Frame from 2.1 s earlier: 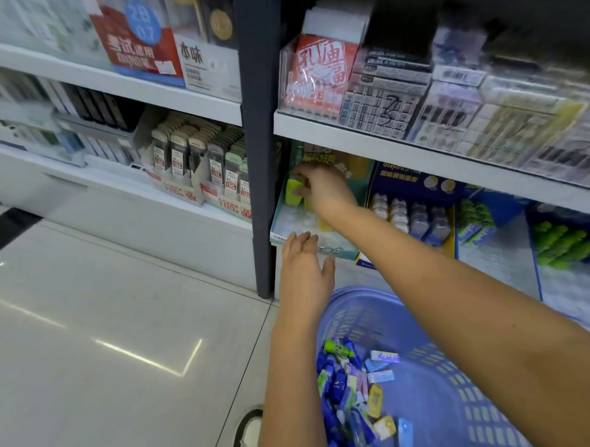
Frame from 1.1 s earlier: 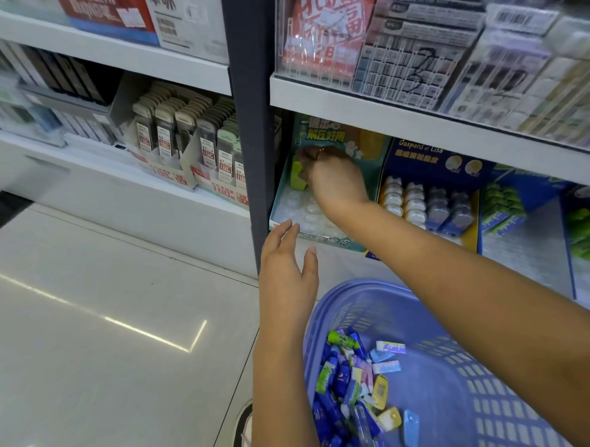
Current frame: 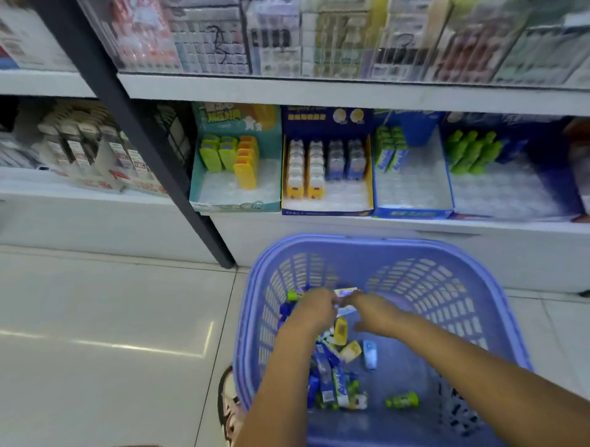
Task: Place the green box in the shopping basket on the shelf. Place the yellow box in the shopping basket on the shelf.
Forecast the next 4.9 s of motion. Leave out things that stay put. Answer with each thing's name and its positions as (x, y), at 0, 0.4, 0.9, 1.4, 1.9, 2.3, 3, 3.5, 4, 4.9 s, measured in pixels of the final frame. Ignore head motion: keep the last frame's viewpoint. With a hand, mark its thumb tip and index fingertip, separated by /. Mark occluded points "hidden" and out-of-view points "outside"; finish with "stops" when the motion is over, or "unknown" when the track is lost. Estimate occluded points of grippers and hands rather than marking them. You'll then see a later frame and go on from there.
yellow box: (341, 331) (346, 330) (352, 328) (357, 244) (269, 176) (248, 182) stops
yellow box: (350, 351) (351, 344) (351, 336) (316, 231) (220, 216) (216, 220) (223, 207) (245, 185) (238, 192) (244, 190)
left hand: (331, 305)/(336, 303) (337, 358)/(330, 350) (353, 341)/(348, 337) (315, 226)/(320, 229) (221, 215)/(224, 210) (218, 220)/(216, 214) (216, 211)/(223, 201) (244, 216)/(227, 190) (242, 214)/(227, 189) (249, 212)/(233, 187)
right hand: (352, 321)/(343, 310) (348, 336)/(337, 318) (348, 329)/(357, 335) (345, 251)/(346, 256) (273, 179)/(269, 162) (254, 180)/(244, 161) (233, 192)/(232, 173) (252, 181)/(240, 167) (249, 197)/(234, 183) (254, 182)/(232, 163)

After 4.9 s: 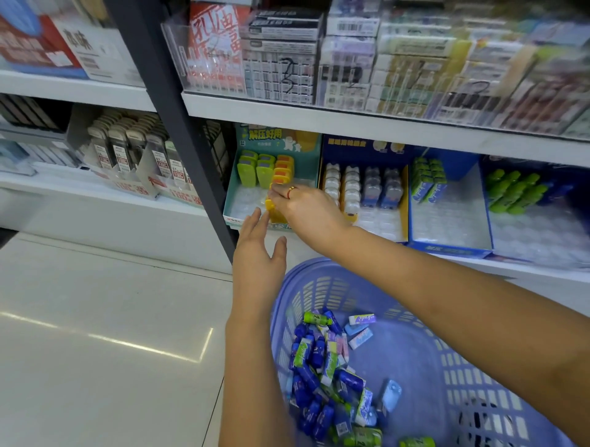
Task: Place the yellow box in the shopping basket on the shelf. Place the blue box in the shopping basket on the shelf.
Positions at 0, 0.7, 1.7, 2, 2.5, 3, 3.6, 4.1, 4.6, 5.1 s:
light blue box: (390, 395) (390, 401) (408, 348) (424, 336) (356, 183) (306, 169) (305, 173) (303, 168) stops
light blue box: (355, 328) hidden (370, 336) (380, 307) (306, 229) (281, 231) (292, 224) (311, 170) (304, 179) (304, 179)
left hand: (280, 233)/(266, 206) (365, 346)/(366, 338) (372, 346)/(358, 337) (379, 316)/(374, 309) (301, 216)/(317, 225) (283, 226)/(290, 227) (292, 227)/(286, 218) (322, 230)/(311, 206) (323, 228)/(312, 206) (331, 241)/(335, 237)
right hand: (287, 203)/(268, 182) (388, 381)/(385, 387) (408, 352)/(408, 349) (427, 336)/(421, 328) (361, 179)/(363, 163) (310, 163)/(308, 156) (309, 165)/(306, 153) (315, 166)/(313, 151) (311, 167)/(310, 164) (328, 209)/(327, 200)

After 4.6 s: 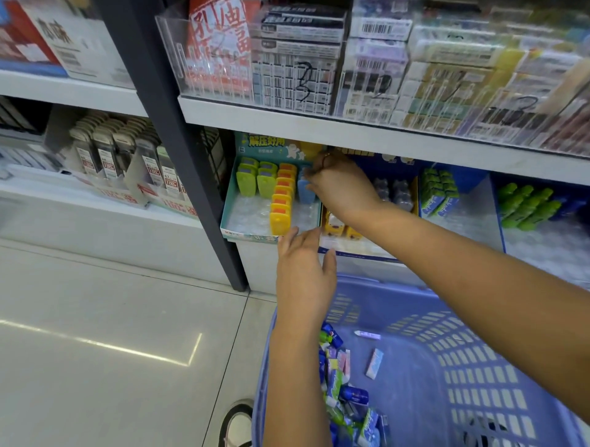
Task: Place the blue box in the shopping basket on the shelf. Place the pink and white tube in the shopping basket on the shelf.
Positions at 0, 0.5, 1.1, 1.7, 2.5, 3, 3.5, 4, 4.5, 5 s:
pink, blue and white tube: (374, 363) (374, 363) (374, 363) (388, 365) (501, 286) (451, 207) (481, 182) (463, 186) (480, 190) (482, 187)
pink, blue and white tube: (347, 365) (347, 365) hidden hidden (424, 285) (356, 257) (425, 263) (442, 265) (450, 254) (494, 191)
left hand: (328, 244)/(316, 220) (338, 259)/(342, 254) (358, 372)/(356, 362) (345, 364)/(345, 354) (427, 284)/(426, 290) (345, 233)/(381, 250) (424, 259)/(434, 258) (440, 258)/(450, 252) (443, 256)/(451, 246) (467, 289)/(458, 245)
right hand: (315, 177)/(313, 173) (335, 225)/(334, 215) (381, 364)/(370, 347) (382, 364)/(399, 378) (509, 279)/(506, 270) (464, 198)/(467, 192) (496, 170)/(494, 173) (468, 171)/(466, 169) (476, 187)/(478, 191) (508, 182)/(513, 182)

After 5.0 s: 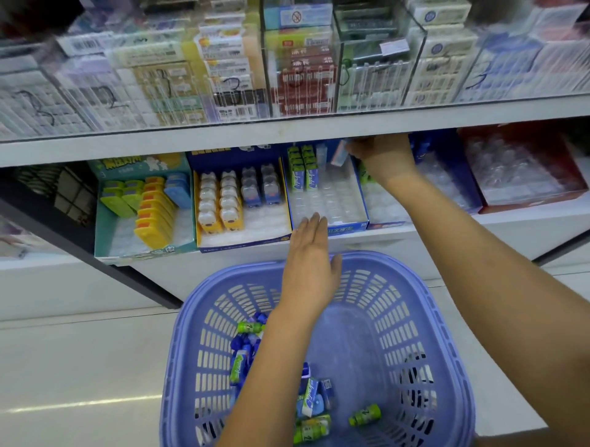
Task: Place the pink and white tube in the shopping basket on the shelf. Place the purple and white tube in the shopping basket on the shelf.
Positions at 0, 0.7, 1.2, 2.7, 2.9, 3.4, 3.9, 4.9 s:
pink, blue and white tube: (340, 153) (323, 161) stops
pink, blue and white tube: hidden hidden hidden (351, 214) (341, 183) (327, 166) stops
purple, yellow and white tube: hidden hidden hidden (298, 259) (295, 249) (287, 246) (296, 240) (338, 147)
left hand: (335, 247)/(321, 210) (315, 236)/(317, 221) (264, 349)/(261, 338) (297, 243)/(310, 251) (290, 240)/(303, 244) (279, 242)/(297, 241) (294, 239)/(304, 235) (336, 255)/(323, 214)
right hand: (349, 142)/(352, 142) (327, 155)/(323, 146) (296, 345)/(299, 332) (345, 183)/(371, 196) (342, 166)/(353, 161) (330, 156)/(326, 152) (324, 160)/(320, 154) (342, 137)/(341, 141)

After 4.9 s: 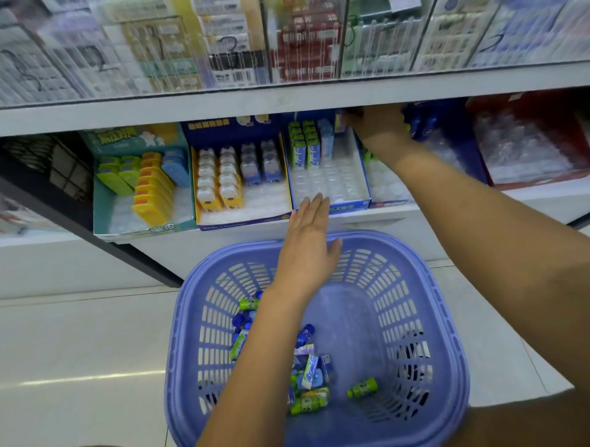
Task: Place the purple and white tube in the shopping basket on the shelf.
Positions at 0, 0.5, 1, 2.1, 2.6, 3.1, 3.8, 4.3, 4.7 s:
purple, yellow and white tube: (301, 292) (301, 292) (301, 292) (301, 292) (299, 290) (310, 283) (362, 169) (340, 127) (339, 136)
left hand: (336, 233)/(324, 191) (338, 232)/(324, 191) (334, 232)/(325, 191) (269, 321)/(271, 314) (257, 324)/(259, 306) (266, 315)/(266, 306) (292, 220)/(305, 223) (302, 209)/(315, 209) (301, 215)/(317, 207)

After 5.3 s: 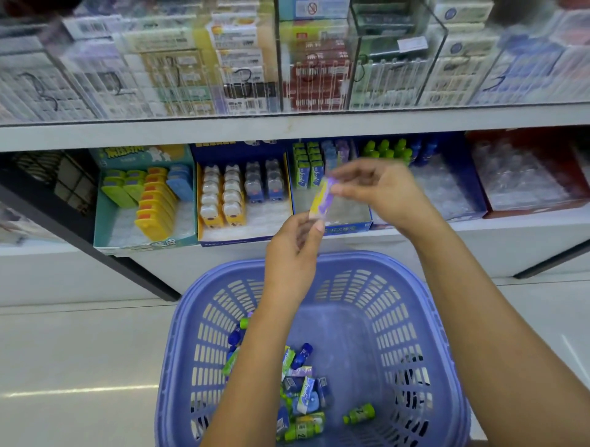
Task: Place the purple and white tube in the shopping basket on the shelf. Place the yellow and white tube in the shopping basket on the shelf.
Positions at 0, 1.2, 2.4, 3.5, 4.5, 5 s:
purple, yellow and white tube: (322, 199) (345, 160) stops
purple, yellow and white tube: (301, 371) (301, 371) (329, 333) (345, 171) stops
purple, yellow and white tube: hidden hidden (292, 335) (308, 237) (353, 172) (350, 176)
left hand: (321, 222)/(323, 214) (292, 319)/(296, 319) (296, 336)/(292, 338) (296, 217)/(332, 246) (336, 250)/(328, 213) (329, 247)/(329, 219)
right hand: (331, 193)/(328, 175) (315, 330)/(318, 322) (336, 326)/(332, 324) (348, 165)/(346, 156) (356, 167)/(359, 158) (354, 175)/(351, 165)

